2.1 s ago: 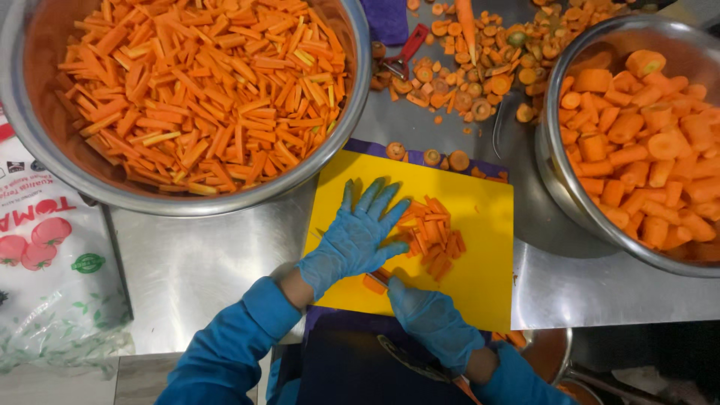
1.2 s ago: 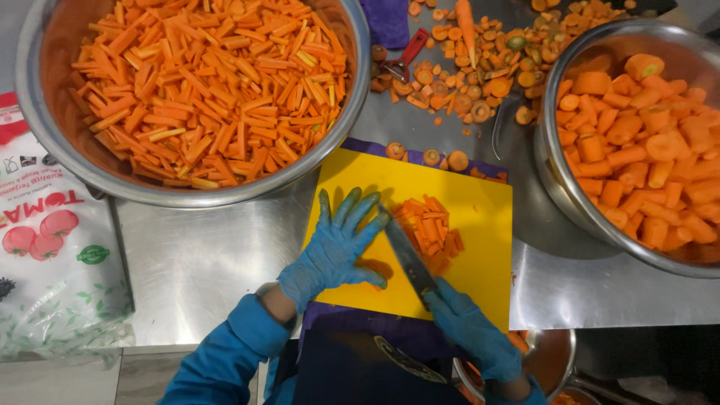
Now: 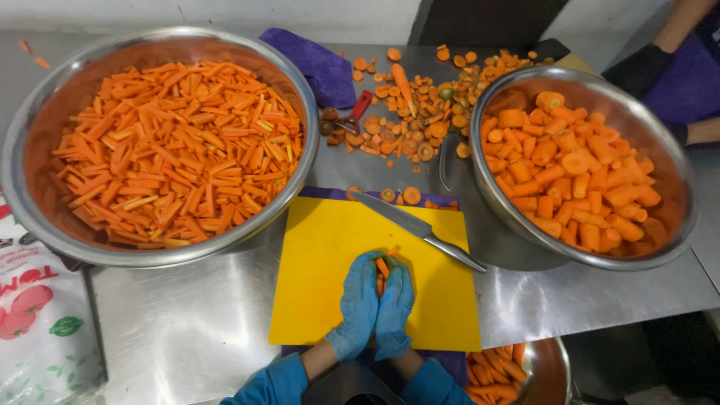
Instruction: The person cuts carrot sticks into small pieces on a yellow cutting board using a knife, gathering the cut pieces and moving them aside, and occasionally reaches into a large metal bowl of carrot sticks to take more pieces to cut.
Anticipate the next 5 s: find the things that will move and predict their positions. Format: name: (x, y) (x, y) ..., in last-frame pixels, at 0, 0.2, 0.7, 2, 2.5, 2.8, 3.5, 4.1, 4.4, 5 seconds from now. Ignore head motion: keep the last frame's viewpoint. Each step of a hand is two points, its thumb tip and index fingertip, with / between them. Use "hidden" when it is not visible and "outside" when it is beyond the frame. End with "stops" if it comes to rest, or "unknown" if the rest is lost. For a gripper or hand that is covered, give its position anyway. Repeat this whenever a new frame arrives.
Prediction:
handful of cut carrot sticks: (381, 273) (387, 271) (282, 163) hidden hidden hidden hidden hidden hidden hidden
left hand: (374, 265)/(381, 257) (381, 256)/(384, 254) (269, 144)/(270, 139) (270, 329)/(264, 318) (258, 341)/(252, 330) (316, 321)/(314, 296) (253, 205)/(235, 170) (242, 182)/(211, 164) (235, 191)/(208, 178) (232, 205)/(212, 196)
right hand: (396, 268)/(386, 257) (400, 252)/(389, 249) (270, 150)/(280, 111) (377, 296)/(379, 291) (339, 144)/(343, 149) (307, 171)/(303, 122) (561, 145)/(574, 133) (559, 153)/(617, 145) (586, 138)/(616, 145) (537, 158)/(577, 163)

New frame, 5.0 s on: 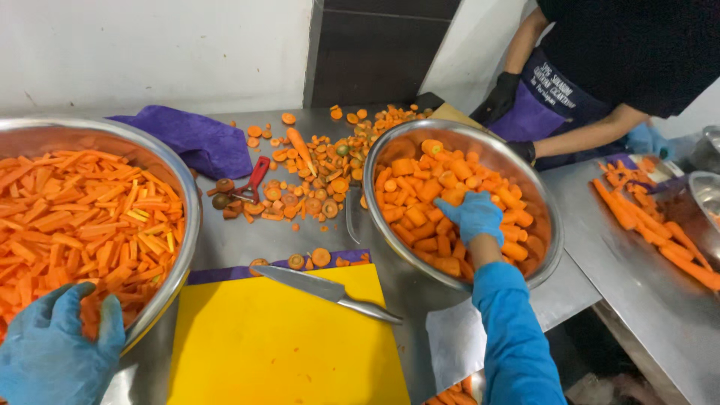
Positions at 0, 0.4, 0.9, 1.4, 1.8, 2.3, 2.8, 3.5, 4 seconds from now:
steel kitchen knife: (330, 291) (330, 291) (324, 297) (314, 325) (314, 325) (303, 339) (293, 365) (286, 370) (281, 370)
thick carrot chunk: hidden (485, 196) (365, 271) (345, 279) (288, 349) (264, 383) stops
left hand: (108, 309)/(77, 305) (113, 294)/(96, 288) (361, 333)/(371, 310) (359, 286)/(358, 251) (300, 366)/(285, 326) (281, 394)/(243, 352) (294, 320)/(291, 289) (282, 325)/(285, 286) (281, 327)/(276, 289)
right hand: (430, 200)/(464, 199) (472, 193)/(495, 177) (357, 287)/(369, 254) (371, 265)/(362, 254) (335, 328)/(343, 309) (327, 368)/(330, 351) (320, 396)/(323, 378) (317, 390)/(323, 382) (310, 393)/(308, 366)

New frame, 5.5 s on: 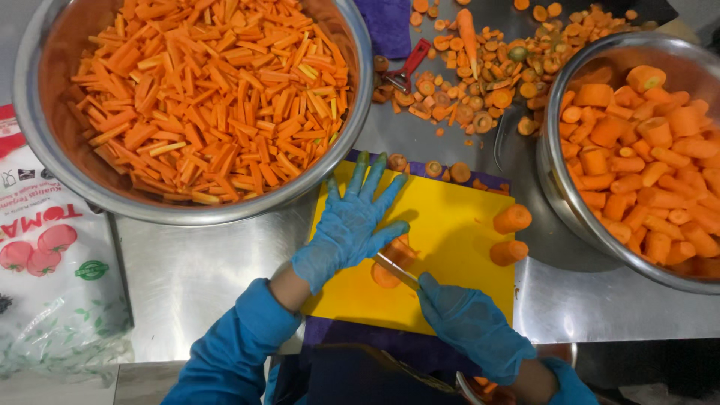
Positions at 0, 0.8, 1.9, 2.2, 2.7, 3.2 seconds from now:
steel kitchen knife: (396, 270) (416, 260) (393, 274) (389, 280) (395, 292) (393, 288)
thick carrot chunk: (387, 271) (386, 296) (382, 286) stops
left hand: (403, 229)/(398, 177) (396, 315)/(388, 281) (366, 290)/(364, 277) (360, 280)/(345, 254) (376, 260)/(393, 223) (377, 254)/(387, 219)
right hand: (426, 301)/(426, 281) (437, 291)/(442, 274) (418, 319)/(423, 302) (421, 318)/(422, 301) (439, 306)/(440, 296) (411, 309)/(410, 293)

